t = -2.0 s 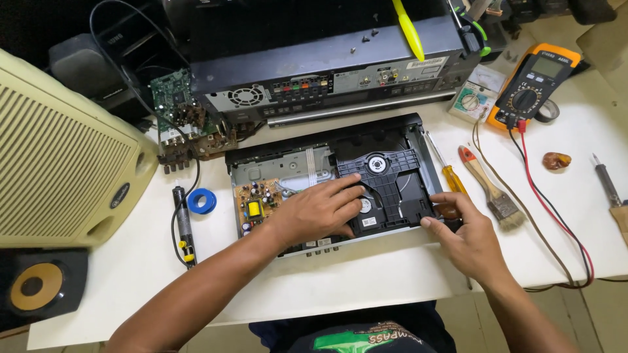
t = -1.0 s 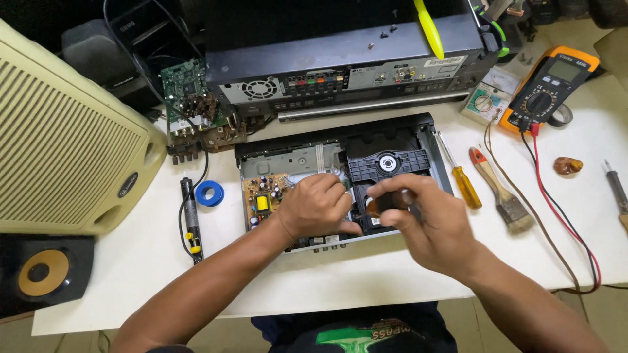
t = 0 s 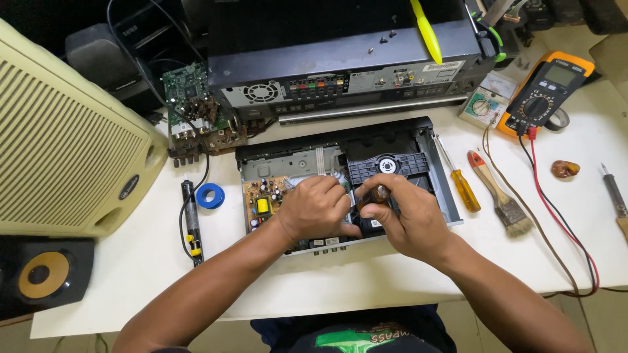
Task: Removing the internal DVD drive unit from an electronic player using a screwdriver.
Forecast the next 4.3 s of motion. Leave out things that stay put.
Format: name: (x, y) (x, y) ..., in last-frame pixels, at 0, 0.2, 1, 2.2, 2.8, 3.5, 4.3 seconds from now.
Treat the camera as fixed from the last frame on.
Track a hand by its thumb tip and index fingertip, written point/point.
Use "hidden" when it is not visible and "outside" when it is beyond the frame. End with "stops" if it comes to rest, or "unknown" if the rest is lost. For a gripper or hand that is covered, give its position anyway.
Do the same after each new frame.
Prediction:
orange and black handled screwdriver: (378, 195) (375, 197) hidden (407, 140) (349, 139) (352, 135) (356, 138)
left hand: (368, 229)/(336, 206) (367, 228)/(337, 205) (365, 226)/(336, 206) (369, 231)/(359, 211) (368, 235)/(368, 204) stops
right hand: (360, 207)/(365, 185) (360, 210)/(360, 187) (354, 222)/(360, 209) (410, 146)/(429, 116) (342, 143)/(343, 118) (345, 143)/(347, 117) (348, 144)/(356, 122)

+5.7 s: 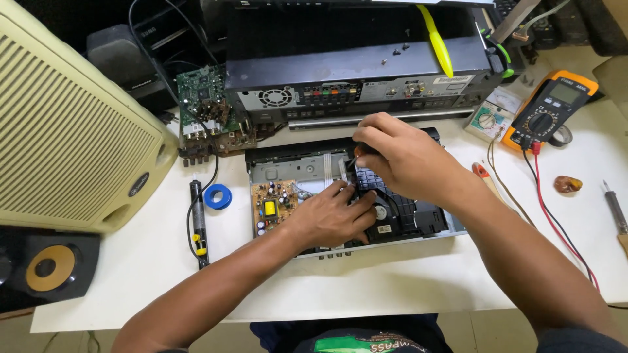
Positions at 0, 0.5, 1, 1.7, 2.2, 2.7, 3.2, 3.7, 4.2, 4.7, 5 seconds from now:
left hand: (373, 240)/(377, 207) (373, 241)/(374, 209) (370, 243)/(365, 199) (366, 242)/(370, 183) (364, 217)/(356, 184) (355, 197)/(350, 175) (343, 194)/(343, 173) stops
right hand: (358, 155)/(357, 144) (370, 159)/(367, 159) (348, 160)/(364, 147) (361, 160)/(361, 146) (371, 154)/(368, 151) (356, 151)/(358, 129) (360, 146)/(358, 127) (357, 154)/(360, 139) (355, 149)/(363, 135) (353, 163)/(364, 140) (348, 166)/(365, 143)

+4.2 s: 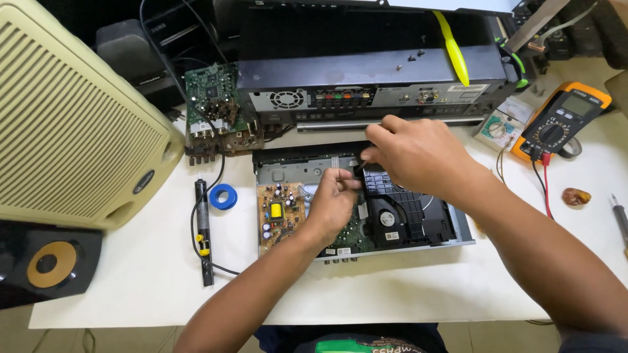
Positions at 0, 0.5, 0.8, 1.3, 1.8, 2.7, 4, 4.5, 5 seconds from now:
orange and black handled screwdriver: (367, 158) (368, 157) (367, 158) (370, 162) (370, 162) (370, 160) (490, 163) (475, 219) (460, 221)
left hand: (352, 197)/(349, 177) (351, 197)/(349, 177) (351, 195)/(349, 177) (352, 196)/(350, 178) (352, 196)/(350, 176) (354, 193)/(352, 177) (362, 189)/(358, 178) (329, 177)/(351, 168) (346, 174)/(351, 162)
right hand: (368, 154)/(376, 141) (365, 169)/(377, 146) (360, 172)/(378, 149) (372, 169)/(372, 159) (368, 162)/(380, 154) (370, 164)/(386, 151) (502, 157)/(516, 138) (444, 221)/(465, 198) (429, 228)/(447, 194)

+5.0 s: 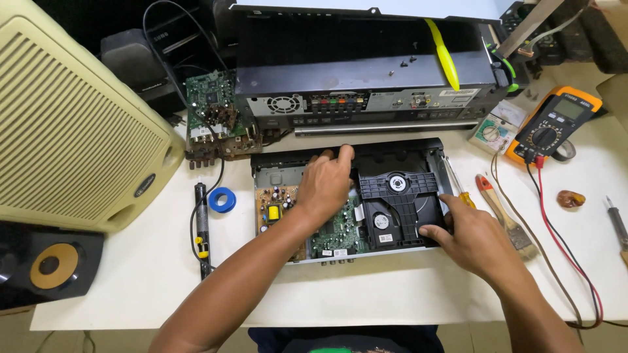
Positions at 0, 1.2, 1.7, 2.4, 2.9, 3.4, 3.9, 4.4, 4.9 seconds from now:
orange and black handled screwdriver: (453, 222) (481, 244) (477, 231) (471, 243) (469, 245) (531, 148) (485, 136) (483, 136) (467, 149)
left hand: (343, 176)/(347, 164) (349, 181)/(351, 169) (349, 184)/(348, 167) (381, 196)/(369, 172) (381, 197)/(368, 175) (401, 224)/(391, 190) (416, 248)/(411, 207) (389, 242)/(376, 200) (398, 248)/(385, 196)
right hand: (423, 229)/(441, 195) (442, 203)/(438, 181) (440, 193)/(435, 160) (447, 198)/(444, 175) (447, 203)/(449, 176) (538, 129)/(559, 104) (474, 131)/(482, 123) (471, 133)/(480, 125) (453, 154)/(491, 147)

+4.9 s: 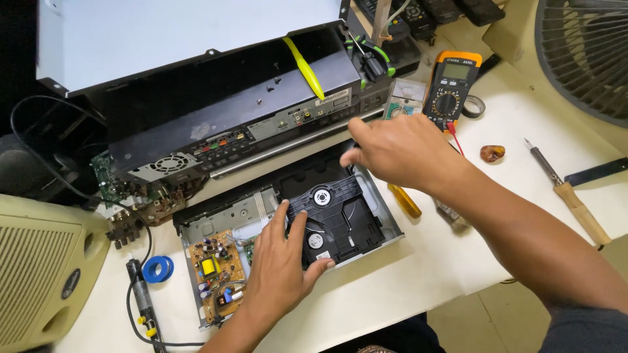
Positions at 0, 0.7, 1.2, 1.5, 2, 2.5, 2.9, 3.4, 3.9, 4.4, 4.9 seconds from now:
orange and black handled screwdriver: (355, 147) (390, 157) (410, 182) stops
left hand: (332, 260)/(303, 214) (299, 233)/(274, 197) (281, 187)/(280, 169) (273, 183)/(272, 171) (271, 179)/(263, 204) (274, 191)/(267, 192) (273, 197)/(275, 181) (270, 194)/(270, 191) (273, 196)/(272, 191) (275, 194)/(274, 190) (274, 195)/(278, 181)
right hand: (340, 158)/(374, 140) (396, 160)/(384, 158) (418, 200)/(418, 189) (444, 202)/(448, 196) (444, 223)/(449, 213) (344, 209)/(352, 187) (346, 176)/(347, 162) (347, 154)/(353, 155) (344, 158)/(344, 156) (349, 154)/(347, 153) (311, 226)/(336, 173)

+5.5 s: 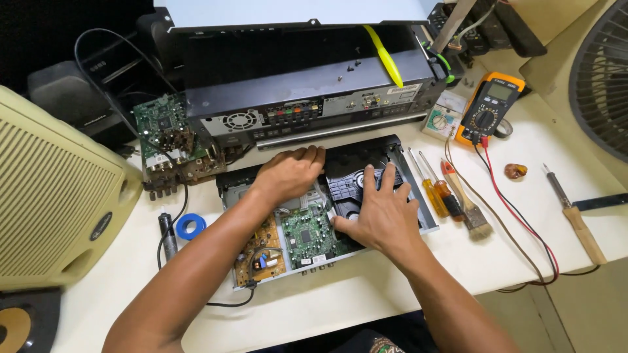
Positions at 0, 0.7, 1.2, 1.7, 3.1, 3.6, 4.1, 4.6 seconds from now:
black DVD drive unit: (365, 192) (368, 192) (368, 195) (370, 197) (377, 199) (376, 200) (375, 204) (372, 207)
left hand: (310, 176)/(317, 162) (310, 177)/(313, 173) (309, 176)/(317, 165) (313, 175)/(312, 170) (397, 155)/(393, 159) (395, 157)/(395, 157) (380, 151)/(387, 137) (346, 223)/(336, 187)
right hand: (330, 220)/(373, 169) (339, 220)/(376, 168) (343, 225)/(374, 174) (346, 229)/(374, 175) (345, 227)/(377, 193) (346, 230)/(376, 193) (340, 232)/(379, 185) (386, 209)/(400, 178)

